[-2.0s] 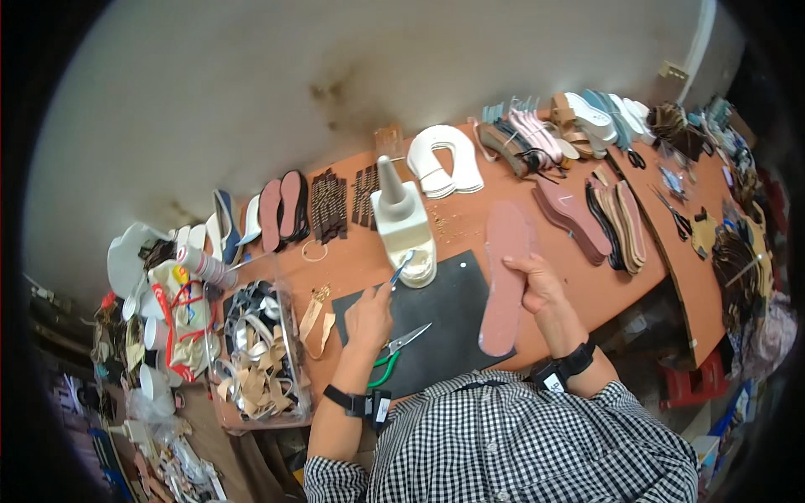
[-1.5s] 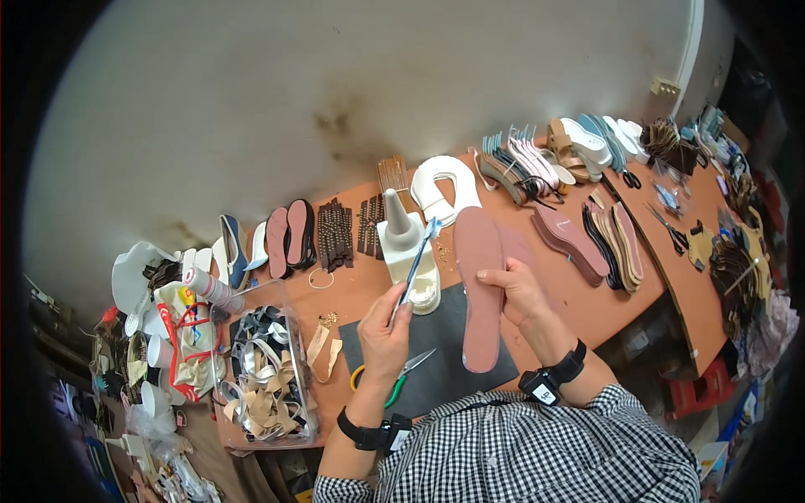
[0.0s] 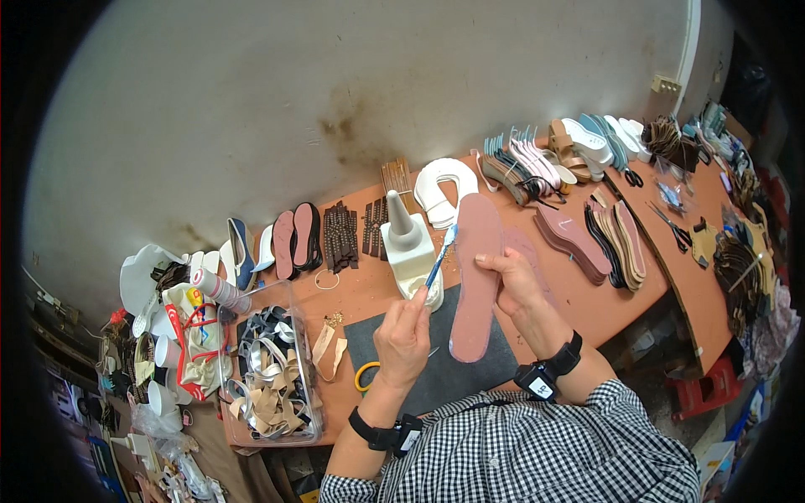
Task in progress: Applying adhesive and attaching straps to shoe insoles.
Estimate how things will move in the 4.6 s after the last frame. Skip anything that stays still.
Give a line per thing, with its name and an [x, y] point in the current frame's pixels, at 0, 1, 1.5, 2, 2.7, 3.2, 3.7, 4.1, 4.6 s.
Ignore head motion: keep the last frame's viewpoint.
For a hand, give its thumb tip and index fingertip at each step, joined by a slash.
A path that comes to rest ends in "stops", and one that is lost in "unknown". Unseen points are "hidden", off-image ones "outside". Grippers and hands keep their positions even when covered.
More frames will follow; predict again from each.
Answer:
pink insole: [477, 277] [478, 270] [479, 267] [483, 261] [494, 256] [495, 243] [472, 261] [450, 266] [464, 284]
blue and white toothbrush: [436, 267] [445, 282] [444, 294] [438, 309] [430, 323] [376, 319] [363, 268] [334, 272] [456, 321]
left hand: [424, 312]/[424, 290] [431, 328]/[431, 306] [427, 336]/[429, 317] [416, 349]/[420, 330] [408, 364]/[411, 347] [393, 358]/[374, 336] [411, 299]/[393, 284] [381, 301]/[364, 287] [435, 320]/[436, 308]
right hand: [480, 255]/[475, 247] [484, 246]/[480, 240] [484, 245]/[481, 236] [490, 238]/[486, 228] [505, 231]/[503, 226] [509, 232]/[512, 227] [487, 254]/[487, 247] [527, 249]/[524, 247] [506, 248]/[469, 270]

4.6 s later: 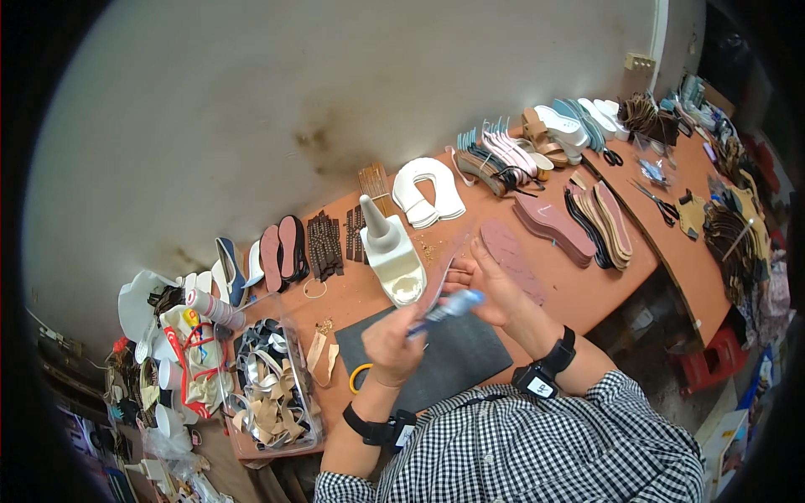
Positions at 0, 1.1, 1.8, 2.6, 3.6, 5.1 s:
pink insole: [439, 279] [466, 259] [463, 260] [461, 251] [465, 246] [464, 245]
blue and white toothbrush: [434, 317] [385, 265] [410, 232] [418, 250] [426, 283] [425, 283]
left hand: [415, 317]/[412, 306] [383, 315]/[380, 299] [405, 264]/[400, 238] [413, 287]/[408, 262] [417, 319]/[414, 295] [415, 321]/[412, 296]
right hand: [478, 240]/[445, 266] [463, 273]/[458, 257] [461, 272]/[455, 261] [457, 255]/[452, 247] [462, 245]/[460, 239] [461, 245]/[457, 238]

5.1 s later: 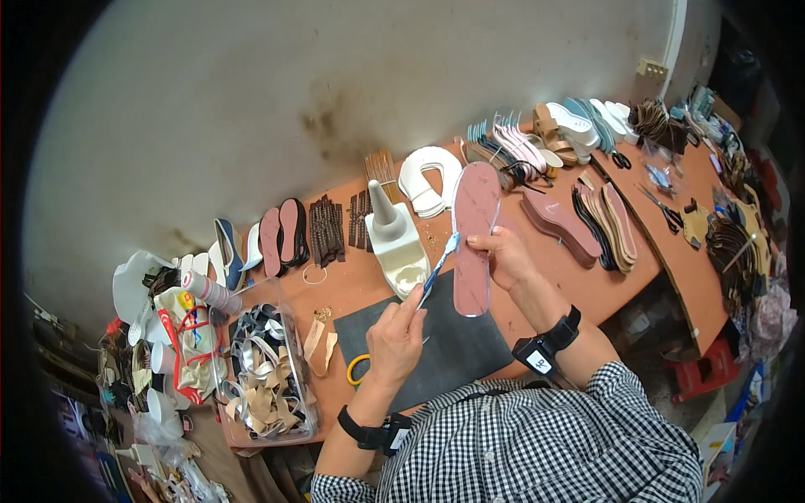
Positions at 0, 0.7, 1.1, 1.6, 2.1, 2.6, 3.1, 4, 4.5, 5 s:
pink insole: [474, 238] [488, 231] [514, 228] [541, 250] [478, 246] [473, 267] [533, 265] [455, 300] [425, 285] [266, 328]
blue and white toothbrush: [434, 274] [436, 301] [409, 303] [405, 298] stops
tan strap strip: hidden hidden hidden hidden hidden hidden [268, 381] [178, 386] [119, 362] [244, 353]
silver strap strip: hidden hidden hidden hidden hidden hidden hidden hidden [169, 385] [230, 387]
left hand: [420, 313]/[419, 287] [419, 339]/[419, 316] [402, 340]/[397, 318] [395, 310]/[393, 309] [479, 287]/[473, 264] [470, 310]/[460, 284] [280, 381]/[271, 379] [137, 373]/[134, 366] [74, 341]/[73, 332] [224, 313]/[225, 308]
right hand: [471, 237]/[467, 230] [485, 223]/[484, 220] [514, 220]/[513, 216] [540, 249]/[537, 243] [478, 263]/[485, 250] [475, 267]/[472, 253] [531, 254]/[517, 250] [475, 254]/[426, 279] [430, 273]/[411, 269] [270, 334]/[256, 313]

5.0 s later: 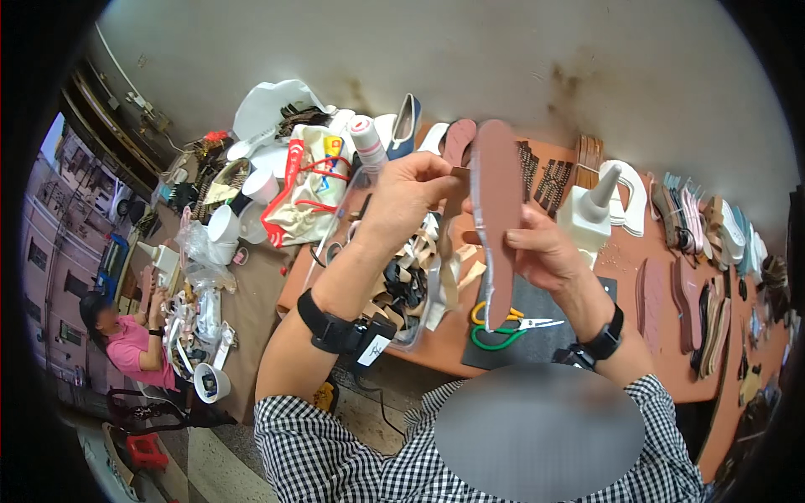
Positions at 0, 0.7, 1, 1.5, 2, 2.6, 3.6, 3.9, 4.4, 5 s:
pink insole: [497, 224] [614, 217] [658, 262] [703, 275] [701, 301] [706, 307] [683, 295] stops
tan strap strip: [448, 233] [551, 263] [596, 262] [629, 309] [677, 292] [660, 331] [654, 282] [663, 277] stops
silver strap strip: [404, 258] [481, 301] [459, 258] [341, 227] [356, 278] stops
left hand: [457, 180]/[459, 176] [500, 291]/[507, 288] [440, 263]/[441, 278] [339, 255]/[328, 241] [687, 295]/[692, 283] [684, 309]/[683, 314] [672, 242]/[677, 241] [681, 240]/[686, 244] [685, 246]/[691, 245] [687, 243]/[691, 245]
right hand: [510, 233]/[484, 203] [629, 214]/[618, 194] [678, 242]/[664, 216] [718, 275]/[706, 252] [713, 302]/[700, 275] [718, 312]/[712, 285] [692, 300]/[686, 282] [689, 299]/[685, 282] stops

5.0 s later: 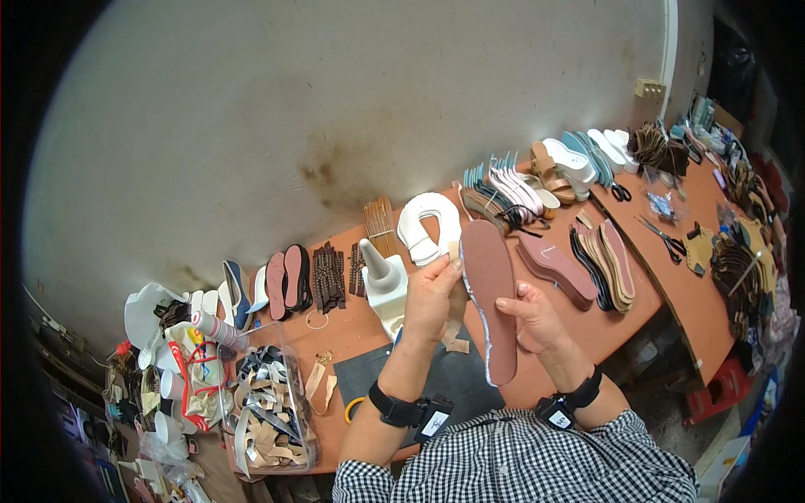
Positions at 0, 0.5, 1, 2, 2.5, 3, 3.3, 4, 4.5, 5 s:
tan strap strip: [457, 306] [460, 323] [462, 329] [461, 337] [466, 301] [468, 321] [457, 291] [464, 334] [461, 333] [470, 309]
left hand: [458, 261]/[471, 255] [458, 266]/[458, 256] [457, 268]/[460, 256] [452, 261]/[449, 271] [450, 273]/[465, 272] [462, 277]/[452, 265] [455, 273]/[454, 265] [450, 267]/[454, 272] [441, 262]/[450, 273] [458, 287]/[462, 284]
right hand: [499, 301]/[493, 286] [498, 304]/[495, 290] [497, 308]/[493, 291] [489, 320]/[483, 305] [502, 309]/[497, 296] [501, 315]/[495, 305] [495, 319]/[490, 308] [491, 321]/[486, 308] [487, 316]/[481, 297] [497, 298]/[491, 279]

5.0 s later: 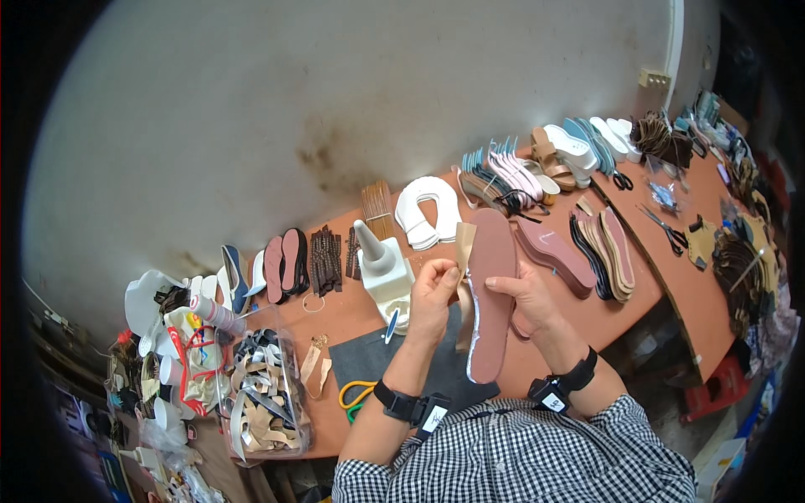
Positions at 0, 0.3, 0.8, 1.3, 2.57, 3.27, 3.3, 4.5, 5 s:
pink insole: [492, 296] [490, 297] [490, 303] [484, 300] [482, 299] [464, 314] [463, 316] [453, 332] [447, 336]
tan strap strip: [464, 292] [456, 292] [437, 299] [438, 296] [462, 271] [467, 286] [466, 288] [448, 314] [451, 321]
left hand: [452, 270]/[456, 266] [451, 270]/[452, 266] [441, 269]/[452, 273] [441, 271]/[450, 274] [463, 281]/[461, 288] [454, 300]/[452, 299] [455, 303]/[452, 302] [439, 320]/[441, 313] [446, 332]/[444, 328]
right hand: [492, 281]/[486, 262] [490, 283]/[485, 263] [489, 288]/[483, 268] [482, 286]/[478, 263] [482, 286]/[485, 258] [479, 283]/[477, 270] [480, 285]/[479, 273] [476, 291]/[481, 285] [480, 295]/[485, 284]

